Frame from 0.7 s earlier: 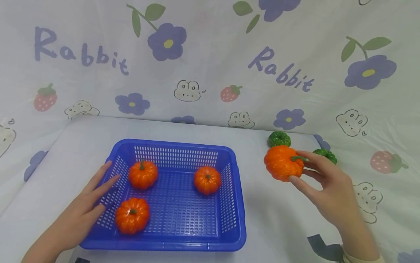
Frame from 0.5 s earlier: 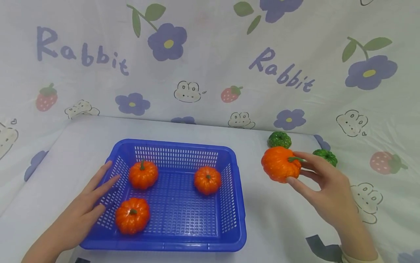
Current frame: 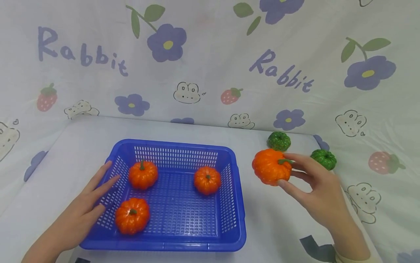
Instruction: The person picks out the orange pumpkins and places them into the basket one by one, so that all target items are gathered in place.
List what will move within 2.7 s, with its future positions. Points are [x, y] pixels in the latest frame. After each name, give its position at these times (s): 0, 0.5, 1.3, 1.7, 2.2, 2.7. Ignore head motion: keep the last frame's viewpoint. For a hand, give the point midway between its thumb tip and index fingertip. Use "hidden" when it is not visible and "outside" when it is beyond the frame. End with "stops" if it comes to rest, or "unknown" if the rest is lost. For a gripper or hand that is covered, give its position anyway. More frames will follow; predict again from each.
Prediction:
orange pumpkin: [272, 167] [264, 170] [245, 179] [234, 185] [218, 195] [208, 205]
right hand: [278, 165] [271, 168] [253, 174] [242, 179] [227, 188] [217, 197]

